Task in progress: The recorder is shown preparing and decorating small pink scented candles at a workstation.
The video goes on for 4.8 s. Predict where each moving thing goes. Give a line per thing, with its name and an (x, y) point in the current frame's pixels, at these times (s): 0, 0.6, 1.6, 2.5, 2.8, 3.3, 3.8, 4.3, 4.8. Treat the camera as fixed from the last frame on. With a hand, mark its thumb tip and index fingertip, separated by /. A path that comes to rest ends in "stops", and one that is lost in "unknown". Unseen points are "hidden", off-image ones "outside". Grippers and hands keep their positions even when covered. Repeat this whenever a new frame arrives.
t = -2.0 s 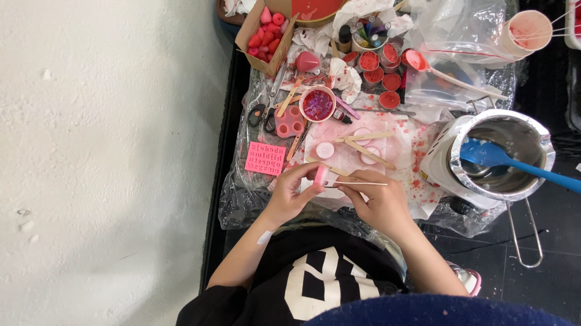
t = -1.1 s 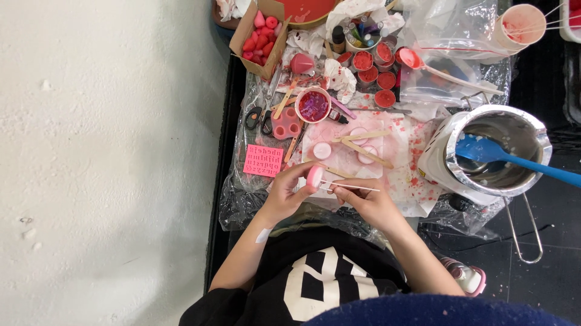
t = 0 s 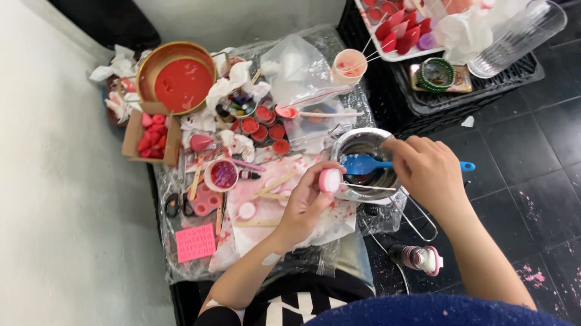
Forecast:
small pink and white candle with long wick: (330, 180) (348, 162) (351, 158) (354, 160) (346, 159) (343, 162) (345, 156) (349, 162) (350, 163)
left hand: (333, 195)/(336, 167) (354, 175)/(355, 146) (357, 172)/(357, 142) (357, 175)/(363, 148) (351, 174)/(354, 144) (343, 179)/(348, 153) (345, 172)/(348, 150) (351, 178)/(352, 150) (351, 177)/(352, 152)
right hand: (398, 153)/(389, 142) (375, 166)/(379, 159) (381, 167)/(370, 156) (372, 174)/(365, 173) (378, 164)/(380, 158) (374, 163)/(386, 164) (378, 164)/(378, 156) (373, 162)/(373, 157) (382, 166)/(373, 153)

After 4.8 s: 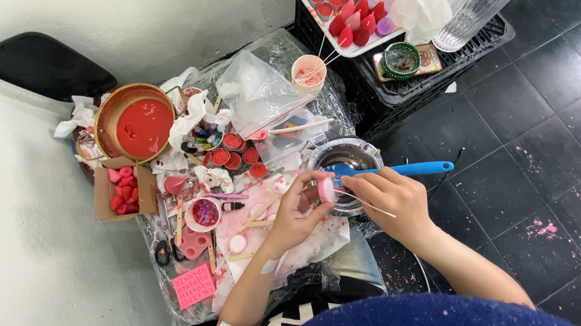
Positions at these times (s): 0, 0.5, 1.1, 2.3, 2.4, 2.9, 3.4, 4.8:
small pink and white candle with long wick: (327, 190) (326, 191) (327, 195) (327, 199) (327, 200) (329, 202) (328, 203) (328, 188)
left hand: (332, 205)/(327, 179) (327, 203)/(328, 179) (321, 195)/(333, 185) (315, 184)/(330, 207) (316, 184)/(330, 209) (316, 184)/(332, 209) (319, 181)/(336, 212) (322, 193)/(330, 181)

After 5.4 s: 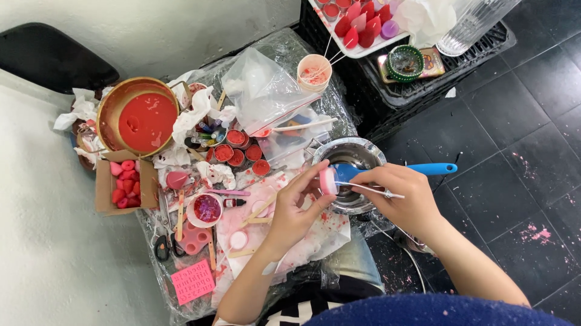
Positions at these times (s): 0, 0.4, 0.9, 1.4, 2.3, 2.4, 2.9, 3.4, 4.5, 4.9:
small thin metal blade: (345, 185) (345, 195) (345, 194) (346, 195) (347, 196) (345, 195) (346, 181) (359, 185) (355, 179) (354, 179)
left hand: (334, 199)/(326, 163) (335, 199)/(333, 169) (337, 196)/(332, 167) (339, 197)/(333, 168) (339, 206)/(334, 173) (335, 206)/(332, 172) (328, 196)/(320, 165) (336, 197)/(321, 170) (340, 197)/(334, 166) (330, 194)/(332, 169)
right hand: (358, 189)/(358, 180) (356, 197)/(351, 190) (357, 194)/(352, 192) (357, 196)/(350, 193) (356, 197)/(349, 195) (355, 198)/(349, 195) (365, 189)/(357, 180) (364, 191)/(366, 184) (370, 181)/(366, 174) (365, 183)/(367, 174)

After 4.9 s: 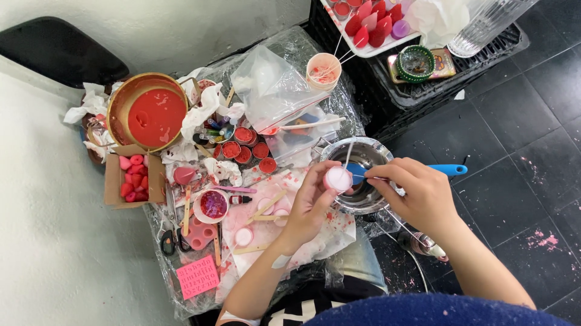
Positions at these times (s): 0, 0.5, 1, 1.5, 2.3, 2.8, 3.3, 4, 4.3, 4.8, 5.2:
small pink and white candle with long wick: (338, 179) (340, 182) (341, 190) (336, 197) (339, 203) (343, 206) (343, 203) (343, 202) (345, 203) (340, 200) (339, 183)
small thin metal blade: (360, 176) hidden hidden hidden (352, 185) (350, 187) (350, 190) (352, 188) (353, 187) (355, 186) (367, 180)
left hand: (335, 190)/(338, 165) (344, 194)/(342, 166) (336, 191)/(349, 179) (323, 185)/(344, 204) (327, 184)/(348, 214) (333, 187)/(343, 221) (332, 182)/(347, 216) (333, 185)/(347, 216) (338, 187)/(347, 217) (331, 184)/(341, 216) (343, 194)/(337, 174)
right hand: (371, 179)/(373, 171) (370, 185)/(365, 177) (376, 186)/(363, 176) (369, 194)/(356, 183) (353, 192)/(349, 185) (350, 198)/(352, 187) (348, 194)/(351, 184) (357, 193)/(352, 188) (352, 196)/(353, 187) (364, 190)/(370, 181) (372, 181)/(375, 175)

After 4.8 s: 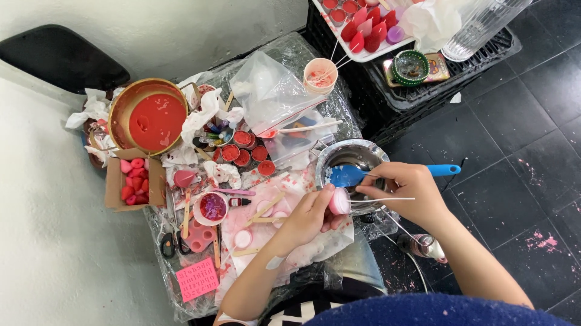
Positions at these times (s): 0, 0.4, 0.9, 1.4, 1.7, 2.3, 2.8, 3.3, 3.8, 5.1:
small pink and white candle with long wick: (340, 201) (338, 184) (337, 184) (344, 192) (346, 191) (344, 181) (343, 182) (344, 182) (341, 183) (339, 190)
small thin metal blade: (354, 187) (366, 182) (359, 186) (359, 190) (360, 193) (361, 199) (361, 195) (364, 193) (367, 191) hidden
left hand: (330, 186)/(340, 217) (342, 195)/(336, 176) (347, 199)/(333, 174) (353, 210)/(338, 181) (354, 209)/(339, 181) (348, 196)/(334, 179) (335, 187)/(341, 172) (329, 182)/(345, 171) (344, 197)/(341, 169) (334, 200)/(343, 174)
right hand: (363, 192)/(369, 182) (371, 182)/(374, 176) (364, 190)/(360, 183) (359, 205)/(350, 177) (361, 204)/(358, 181) (362, 191)/(365, 184) (359, 193)/(361, 169) (359, 192)/(360, 175) (365, 191)/(363, 178) (360, 196)/(366, 193)

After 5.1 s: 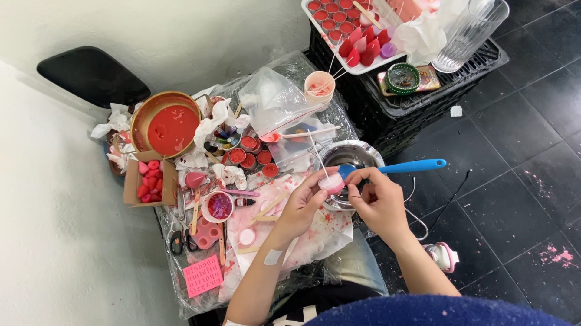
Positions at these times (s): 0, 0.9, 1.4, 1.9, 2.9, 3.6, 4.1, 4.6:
small pink and white candle with long wick: (331, 184) (329, 184) (322, 177) stops
left hand: (326, 193)/(335, 169) (322, 189)/(336, 173) (311, 182)/(326, 164) (315, 180)/(326, 164) (318, 180)/(332, 166) (316, 179)/(329, 163) (319, 187)/(331, 167) (322, 188)/(329, 163)
right hand: (351, 188)/(357, 185) (344, 190)/(349, 185) (344, 186)/(349, 167) (339, 183)/(344, 169) (335, 182)/(342, 173) (344, 176)/(349, 173) (340, 183)/(352, 171) (346, 183)/(357, 171)

